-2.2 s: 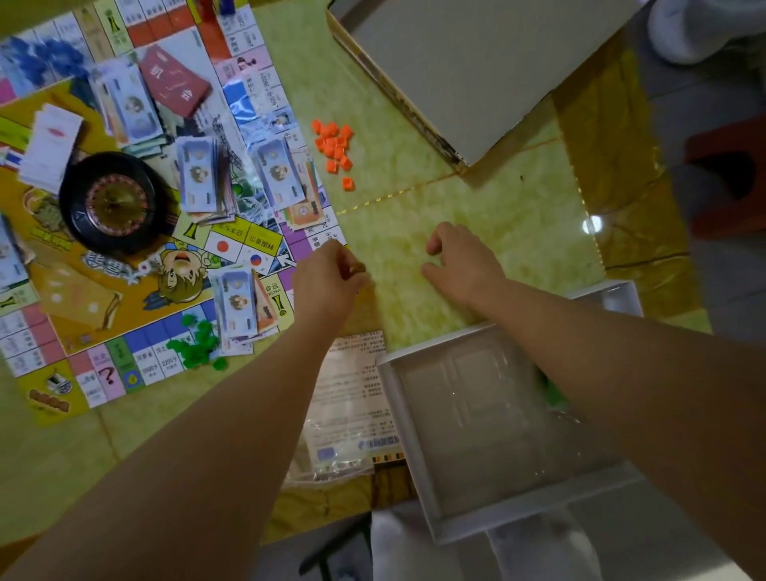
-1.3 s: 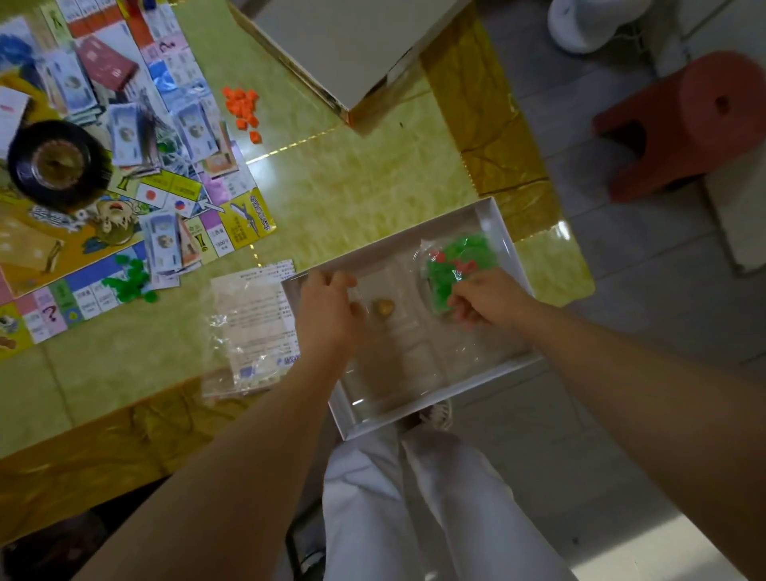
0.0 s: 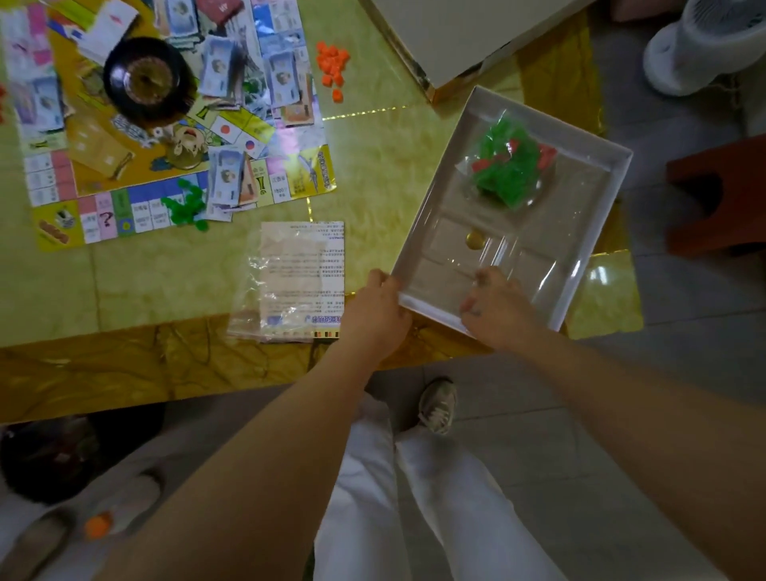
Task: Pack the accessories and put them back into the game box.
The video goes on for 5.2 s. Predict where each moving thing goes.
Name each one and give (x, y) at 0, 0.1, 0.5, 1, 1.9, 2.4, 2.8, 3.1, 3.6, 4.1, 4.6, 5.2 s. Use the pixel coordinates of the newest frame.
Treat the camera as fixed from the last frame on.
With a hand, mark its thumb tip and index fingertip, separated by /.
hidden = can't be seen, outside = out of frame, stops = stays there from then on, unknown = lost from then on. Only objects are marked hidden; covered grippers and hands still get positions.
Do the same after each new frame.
white game box base with plastic tray: (512, 216) (508, 225) (500, 234) stops
yellow illustrated game box lid: (467, 26) (467, 26) (467, 26) (467, 26) (467, 26) (467, 26) (467, 26) (467, 26) outside outside outside (593, 88)
printed instruction sheet: (302, 278) (302, 278) (300, 277) (289, 275) (460, 270) (487, 277) (497, 288) stops
empty clear plastic bag: (275, 287) (275, 287) (250, 287) (229, 297) (210, 304) stops
left hand: (401, 304)/(396, 283) (399, 311)/(400, 294) (310, 318)/(305, 283) (265, 314)/(280, 282) (411, 257)/(406, 254) (430, 303)/(431, 281) (439, 294)/(442, 288) (400, 220)/(403, 203) (376, 134)/(385, 139) (390, 84)/(411, 107) outside/(544, 42) (479, 148)/(500, 177)
right hand: (463, 309)/(459, 306) (462, 300)/(461, 303) (358, 272)/(356, 249) (317, 287)/(337, 275) (519, 269)/(525, 243) (504, 297)/(505, 256) (496, 284)/(493, 277) (469, 179)/(457, 177) (413, 92)/(425, 69) (452, 48)/(446, 43) outside (688, 167)/(635, 214)

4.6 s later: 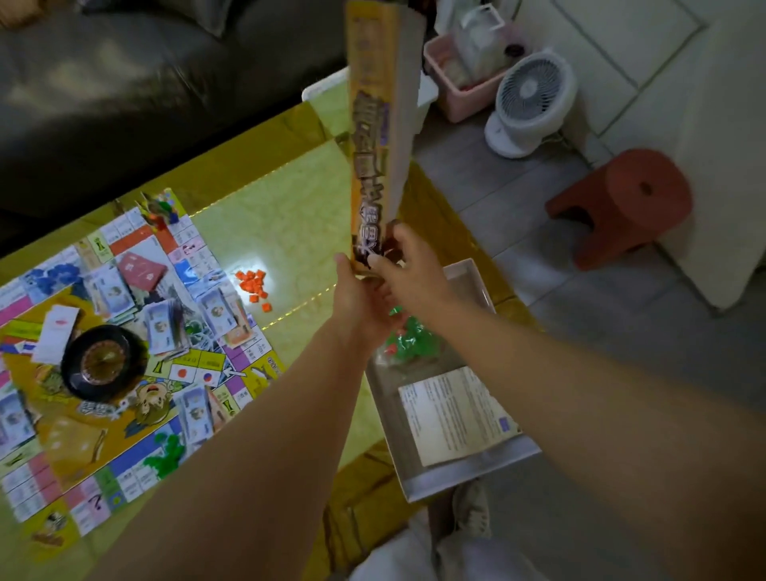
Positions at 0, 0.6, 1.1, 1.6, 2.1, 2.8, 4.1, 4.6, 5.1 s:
yellow illustrated game box lid: (383, 126) (455, 273) (454, 376) (443, 368) (428, 356) (422, 345) (521, 340) (694, 366) (585, 347)
left hand: (340, 253)/(402, 261) (391, 356)/(415, 371) (400, 481)/(410, 484) (409, 477)/(398, 481) (386, 461)/(364, 456) (381, 433)/(322, 413) (510, 390)/(498, 397) (638, 413)/(636, 416) (552, 395)/(547, 394)
right hand: (371, 257)/(372, 248) (538, 305)/(526, 332) (536, 418)/(523, 433) (537, 420)/(539, 425) (486, 441)/(495, 436) (454, 412)/(445, 378) (588, 395)/(576, 412) (714, 414)/(712, 422) (606, 378)/(609, 381)

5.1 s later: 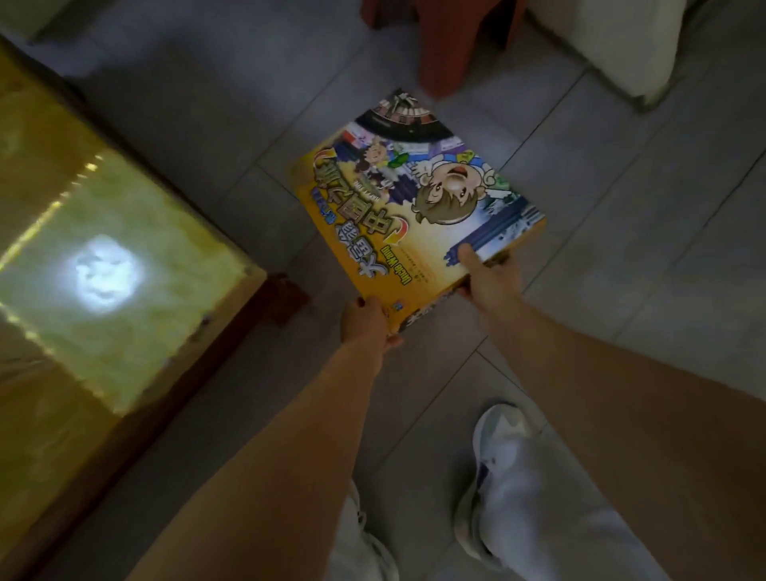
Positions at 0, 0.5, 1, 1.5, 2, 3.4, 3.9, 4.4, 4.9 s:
yellow illustrated game box lid: (415, 206) (382, 230) (355, 241) (355, 241) hidden hidden hidden hidden hidden
left hand: (375, 304)/(378, 306) (371, 308)/(376, 314) (362, 342)/(367, 343) outside outside outside outside outside outside
right hand: (455, 246)/(472, 251) (414, 283)/(416, 289) (377, 259)/(369, 264) outside outside outside outside outside outside

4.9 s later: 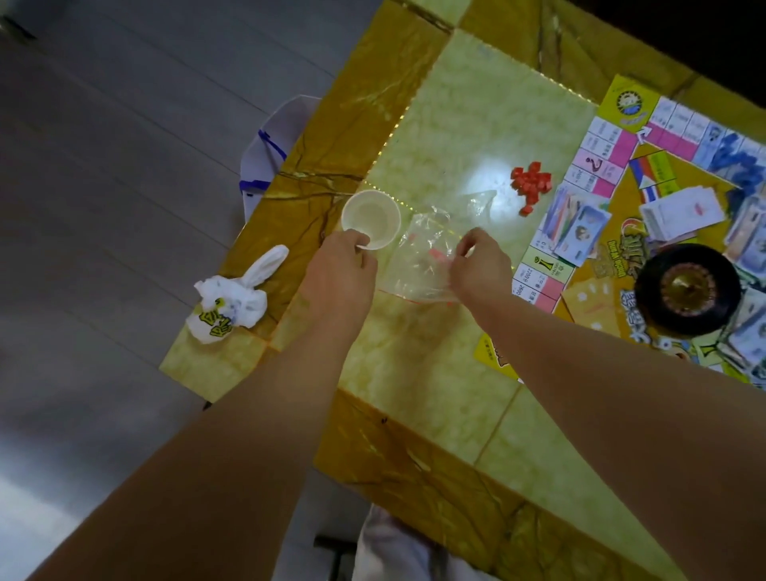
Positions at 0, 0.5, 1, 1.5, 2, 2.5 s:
empty clear plastic bag: (433, 249) (386, 302) (330, 348) (247, 450) (244, 427) (253, 408)
white paper cup: (371, 220) (393, 274) (343, 322) (239, 441) (253, 441) (261, 428)
crumpled white plastic bag: (231, 302) (231, 302) (236, 303) (189, 463) (214, 461) (233, 448)
left hand: (362, 244)/(359, 232) (342, 309)/(336, 272) (269, 344)/(255, 329) (192, 481)/(169, 475) (211, 472)/(199, 467) (235, 462)/(227, 447)
right hand: (452, 253)/(454, 249) (408, 285)/(401, 291) (359, 336)/(357, 325) (253, 453)/(274, 411) (258, 441)/(266, 420) (263, 418)/(271, 390)

